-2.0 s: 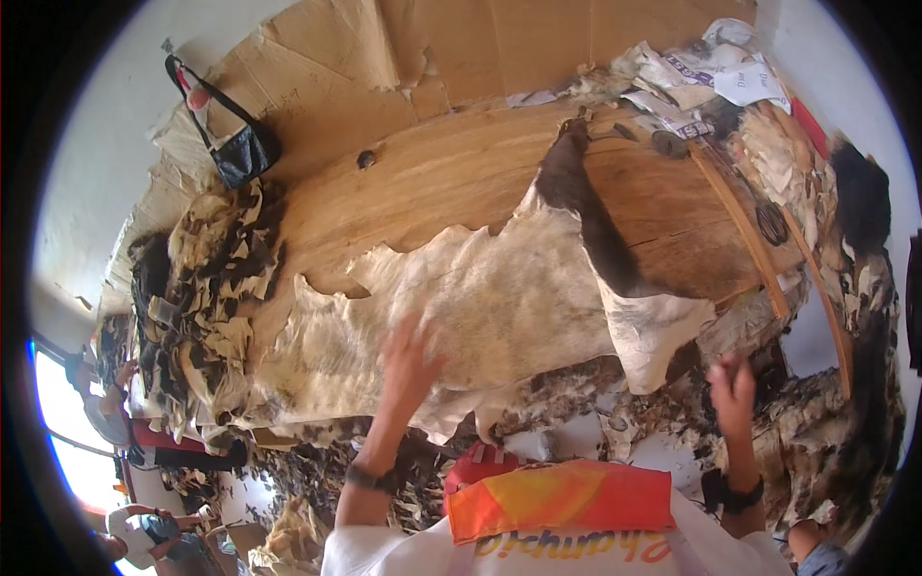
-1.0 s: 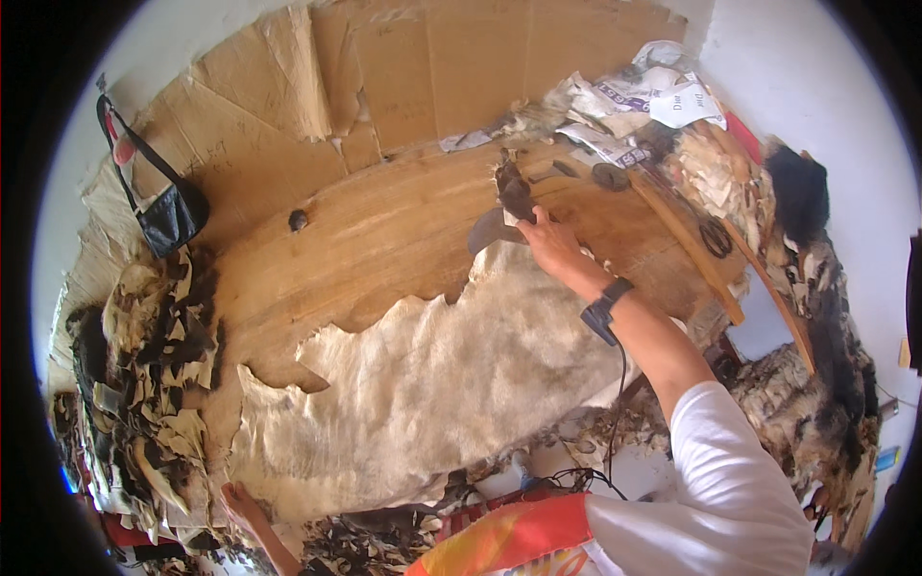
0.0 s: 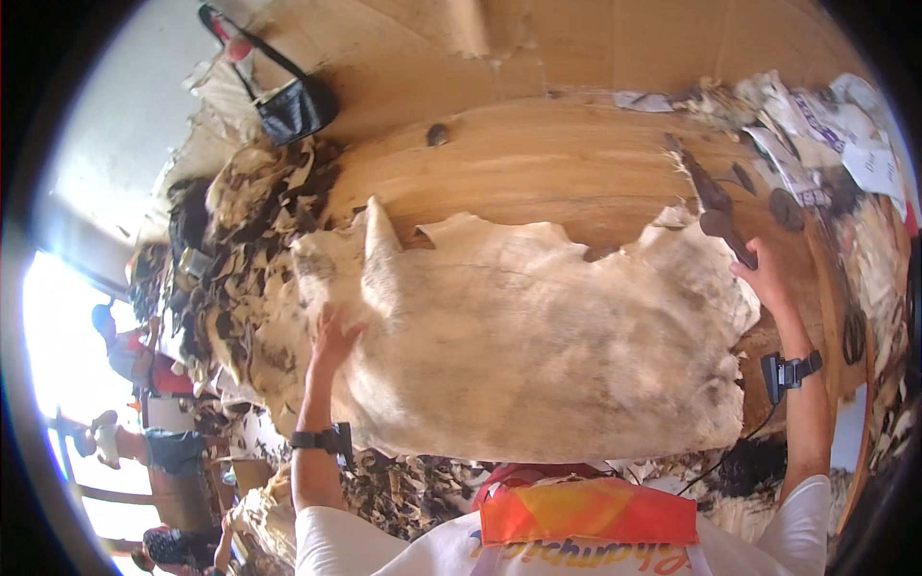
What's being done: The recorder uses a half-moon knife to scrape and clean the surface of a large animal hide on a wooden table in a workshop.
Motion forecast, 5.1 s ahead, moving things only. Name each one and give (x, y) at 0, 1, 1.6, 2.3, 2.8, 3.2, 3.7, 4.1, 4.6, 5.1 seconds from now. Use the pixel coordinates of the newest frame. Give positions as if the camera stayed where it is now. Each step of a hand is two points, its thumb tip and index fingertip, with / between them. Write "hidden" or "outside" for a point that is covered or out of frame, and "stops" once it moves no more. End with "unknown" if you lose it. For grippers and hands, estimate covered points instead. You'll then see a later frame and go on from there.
large pale animal hide: (533, 338) (477, 334) (518, 328) (558, 345) (611, 342) (583, 340) (564, 333) (559, 335) (527, 322) (527, 330)
half-moon knife: (722, 232) (756, 349) (741, 353) (743, 373) (717, 335) (717, 340) (713, 341) (720, 348) (724, 341) (718, 389)
left hand: (360, 328)/(340, 303) (289, 399)/(271, 383) (280, 412)/(272, 407) (484, 472)/(489, 452) (701, 215)/(681, 221) (700, 146)/(693, 161) (697, 135)/(688, 122) (727, 215)/(722, 194) (546, 433)/(555, 372) (549, 459)/(545, 404)
right hand: (740, 260)/(749, 250) (765, 387)/(774, 377) (747, 390)/(756, 384) (756, 405)/(767, 396) (724, 377)/(733, 369) (722, 381)/(733, 372) (719, 386)/(731, 367) (723, 391)/(735, 374) (730, 380)/(742, 363) (726, 425)/(743, 401)

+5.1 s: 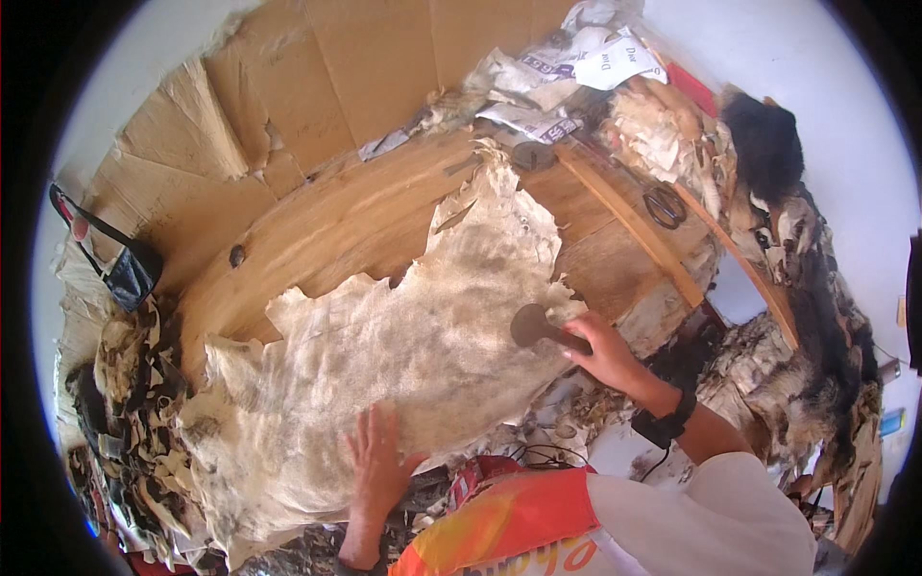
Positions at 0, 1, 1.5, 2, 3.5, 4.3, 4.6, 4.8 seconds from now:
half-moon knife: (536, 327) (489, 188) (479, 165) (472, 171) (352, 306) (320, 350) (302, 329) (283, 311)
left hand: (425, 457)/(394, 414) (538, 403)/(553, 365) (546, 412)/(553, 366) (527, 397)/(554, 362) (435, 441)/(442, 406) (401, 454)/(399, 420) stops
right hand: (568, 350)/(568, 323) (505, 201)/(506, 203) (502, 169)/(502, 175) (492, 173)/(497, 176) (370, 321)/(373, 303) (339, 361)/(345, 342) (315, 335)/(322, 323) (295, 319)/(304, 309)

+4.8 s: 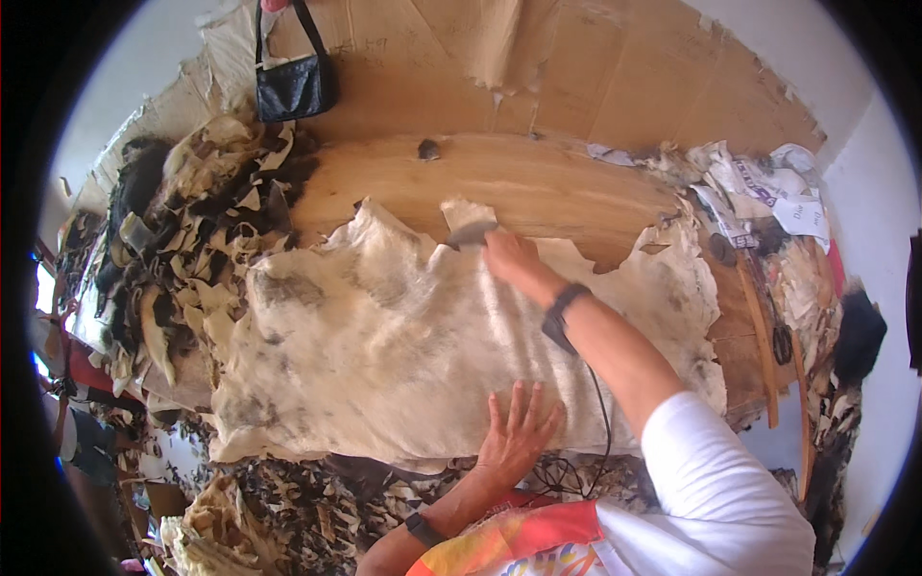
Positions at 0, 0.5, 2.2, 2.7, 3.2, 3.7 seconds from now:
large pale animal hide: (461, 346) (461, 346) (492, 345) (471, 347) (430, 351) (430, 351)
half-moon knife: (473, 235) (471, 206) (705, 306) (431, 336) (418, 258) (397, 216)
left hand: (535, 432)/(559, 400) (538, 434)/(561, 405) (399, 416)/(371, 385) (448, 443)/(470, 416) unknown
right hand: (484, 251)/(494, 248) (481, 215)/(489, 211) (705, 326)/(711, 308) (449, 358)/(455, 335) (423, 285)/(433, 278) (412, 226)/(421, 224)

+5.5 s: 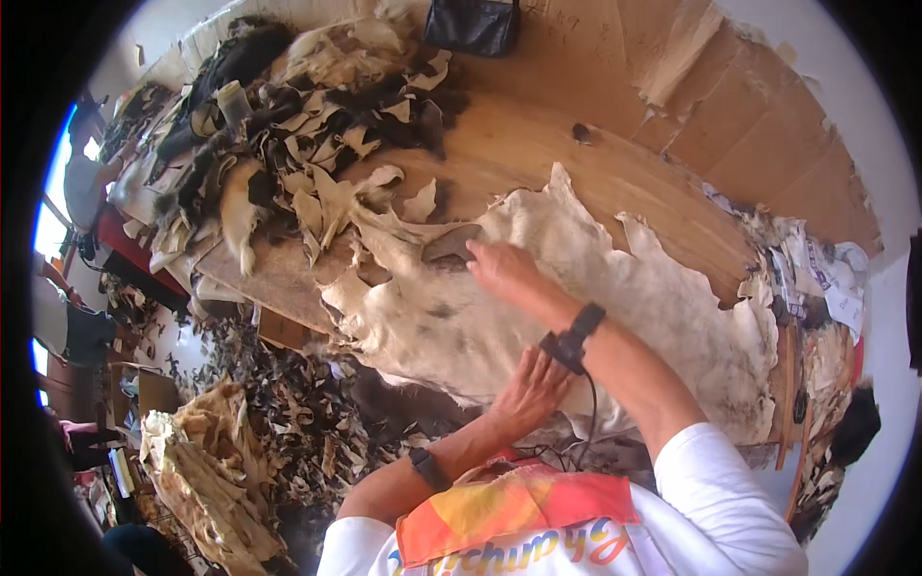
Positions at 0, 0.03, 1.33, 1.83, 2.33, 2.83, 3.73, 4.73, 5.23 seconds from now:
half-moon knife: (452, 243) (449, 243) (383, 266) (394, 296) (370, 269) (354, 242) (594, 313) (547, 319) (545, 337)
dark fur scrap with pale backing: hidden hidden hidden hidden hidden (392, 198) (394, 201) (286, 127) hidden
left hand: (550, 396)/(568, 368) (551, 392)/(568, 364) (544, 393)/(558, 362) (540, 395)/(551, 364) (551, 393)/(560, 361) (544, 397)/(557, 368) (401, 220)/(384, 192) (286, 139)/(298, 116) (410, 222)/(408, 193)
right hand: (476, 277)/(477, 256) (468, 258)/(468, 237) (408, 280)/(405, 258) (423, 313)/(417, 290) (395, 280)/(387, 256) (372, 255)/(372, 233) (610, 346)/(616, 320) (559, 363)/(570, 336) (553, 380)/(566, 356)

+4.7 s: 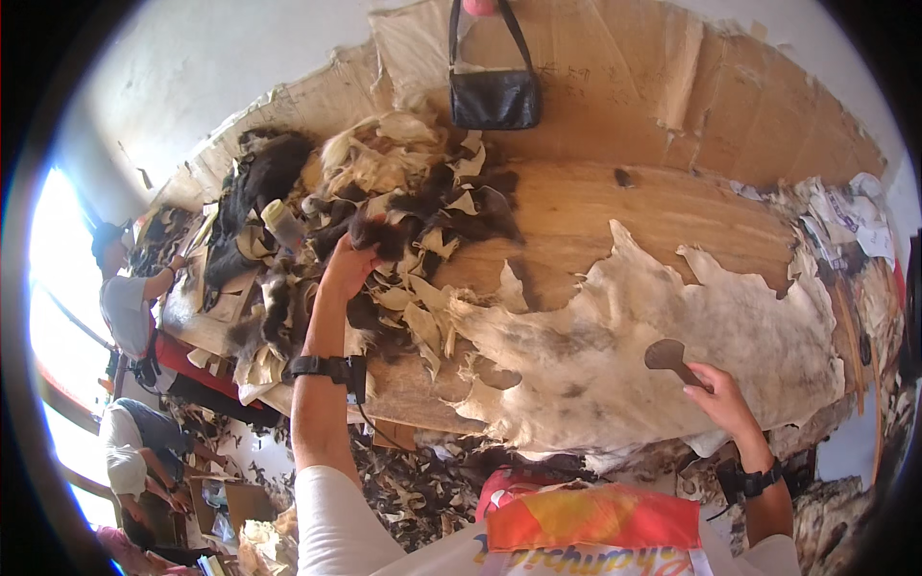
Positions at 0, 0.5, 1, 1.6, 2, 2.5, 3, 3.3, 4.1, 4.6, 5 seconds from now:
half-moon knife: (668, 359) (670, 374) (671, 371) (606, 350) (593, 353) (595, 368) (600, 365) (598, 363) (613, 342) (617, 342) (460, 370)
small pointed fur scrap: (513, 288) (513, 289) (416, 222) hidden hidden hidden hidden hidden hidden hidden hidden
bunch of pale hide trimmings: (425, 317) (425, 317) (425, 317) (416, 309) (436, 308) (409, 302) (303, 257) hidden hidden hidden hidden
left hand: (379, 246)/(383, 220) (513, 297)/(501, 269) (424, 243)/(413, 233) (466, 324)/(469, 309) (472, 368)/(477, 342) (417, 322)/(426, 307) (324, 256)/(323, 251) (324, 258)/(321, 250) (325, 286)/(335, 298) (425, 518)/(419, 508) (482, 414)/(484, 392)
right hand: (688, 392)/(689, 366) (686, 407)/(689, 384) (689, 407)/(690, 382) (638, 384)/(632, 355) (616, 382)/(618, 359) (613, 394)/(619, 368) (618, 395)/(624, 372) (619, 390)/(622, 366) (633, 367)/(634, 345) (647, 372)/(643, 351) (498, 418)/(491, 368)

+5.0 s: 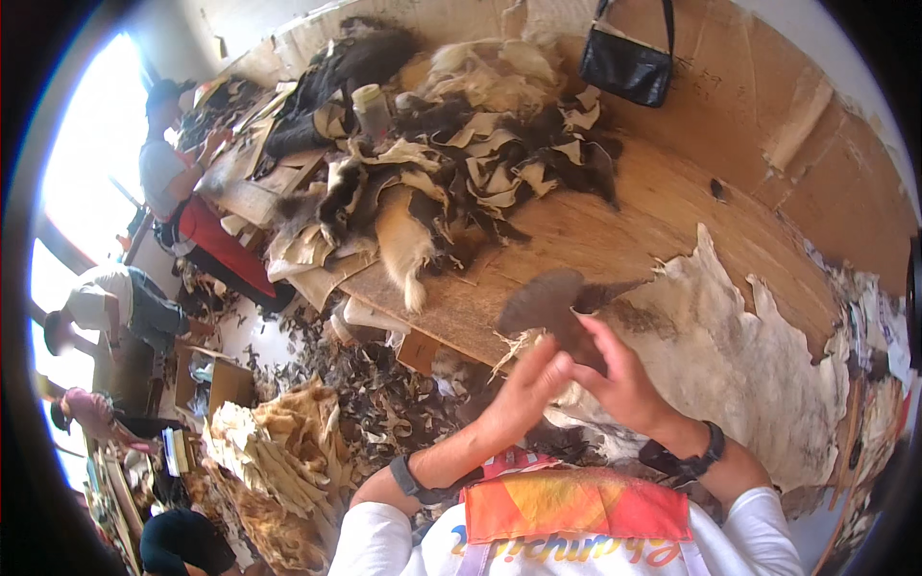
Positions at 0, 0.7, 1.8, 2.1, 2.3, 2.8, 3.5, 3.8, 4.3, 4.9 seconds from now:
large pale animal hide: (706, 367) (706, 367) (743, 393) (729, 386) (741, 397) (722, 397) (724, 389) (728, 391) (725, 389) (752, 367)
half-moon knife: (547, 308) (453, 240) hidden hidden hidden hidden hidden hidden hidden hidden
left hand: (556, 360)/(556, 340) (434, 258)/(428, 239) (550, 262)/(564, 228) (589, 358)/(588, 317) (570, 342)/(554, 301) (519, 281)/(510, 264) (550, 259)/(538, 268) (572, 261)/(554, 258) (601, 279)/(593, 268) (665, 261)/(661, 220)
right hand: (573, 369)/(582, 317) (663, 434)/(662, 408) (793, 473)/(808, 454) (800, 460)/(814, 441) (802, 459)/(818, 441) (817, 390)/(830, 383) (839, 396)/(842, 396) (841, 404)/(847, 408) (828, 395)/(831, 392) (836, 373)/(848, 360)

